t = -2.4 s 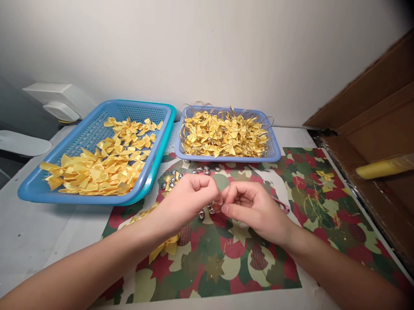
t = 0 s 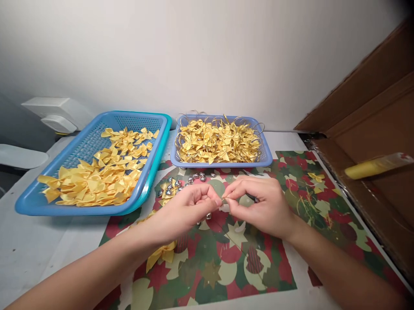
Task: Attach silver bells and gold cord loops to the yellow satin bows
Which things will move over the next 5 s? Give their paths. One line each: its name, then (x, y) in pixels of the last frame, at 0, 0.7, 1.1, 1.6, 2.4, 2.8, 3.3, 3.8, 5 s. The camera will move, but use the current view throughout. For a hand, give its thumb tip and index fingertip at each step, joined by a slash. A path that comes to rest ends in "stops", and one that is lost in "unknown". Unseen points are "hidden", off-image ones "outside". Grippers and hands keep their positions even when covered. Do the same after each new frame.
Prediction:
left hand: (226, 198)/(216, 210) (225, 201)/(216, 214) (219, 196)/(213, 206) (220, 199)/(212, 209) (216, 204)/(215, 209) stops
right hand: (234, 198)/(235, 208) (233, 202)/(234, 212) (223, 203)/(227, 208) (219, 205)/(227, 217) stops

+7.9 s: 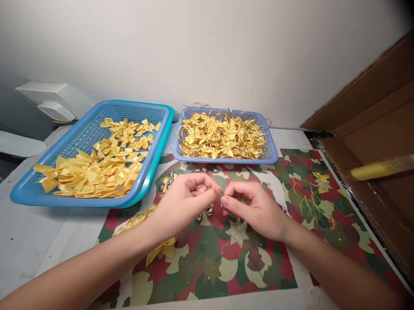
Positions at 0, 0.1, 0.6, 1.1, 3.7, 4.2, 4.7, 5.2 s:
thin gold cord: (223, 199) (223, 199) (223, 199) (223, 201) hidden outside outside (262, 269)
left hand: (221, 195)/(217, 199) (221, 194)/(217, 199) (221, 195)/(217, 200) (221, 194)/(218, 199) outside outside/(66, 306) outside/(62, 300) outside/(44, 300)

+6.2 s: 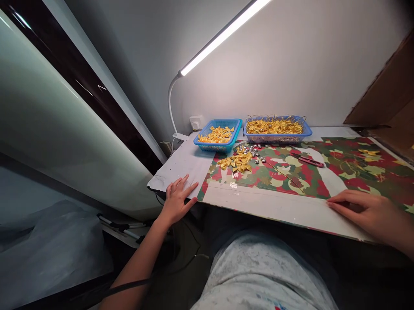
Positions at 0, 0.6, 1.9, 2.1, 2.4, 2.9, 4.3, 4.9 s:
left hand: (196, 197)/(198, 184) (204, 188)/(206, 178) (201, 198)/(204, 184) (195, 197)/(198, 183) (197, 192)/(199, 179) (203, 188)/(206, 178) (196, 189)/(198, 178) (202, 184)/(203, 174)

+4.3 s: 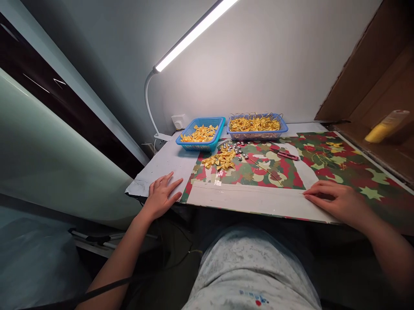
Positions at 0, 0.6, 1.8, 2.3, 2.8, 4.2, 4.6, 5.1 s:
left hand: (180, 192)/(182, 180) (186, 186)/(187, 175) (179, 199)/(182, 183) (189, 193)/(192, 181) (181, 195)/(183, 181) (171, 193)/(174, 183) (162, 191)/(163, 180) (210, 206)/(214, 190)

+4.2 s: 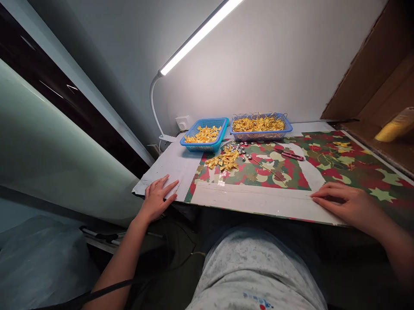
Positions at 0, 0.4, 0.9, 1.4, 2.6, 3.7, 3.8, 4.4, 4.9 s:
left hand: (176, 193)/(178, 182) (167, 191)/(168, 180) (213, 206)/(217, 190) (184, 203)/(188, 189) (238, 214)/(238, 185) (190, 195)/(187, 178) (194, 199)/(195, 183) (188, 198)/(190, 185) (195, 195)/(196, 181)
right hand: (314, 198)/(313, 200) (314, 198)/(313, 200) (314, 198)/(313, 200) (314, 198)/(314, 200) (318, 200)/(315, 200) stops

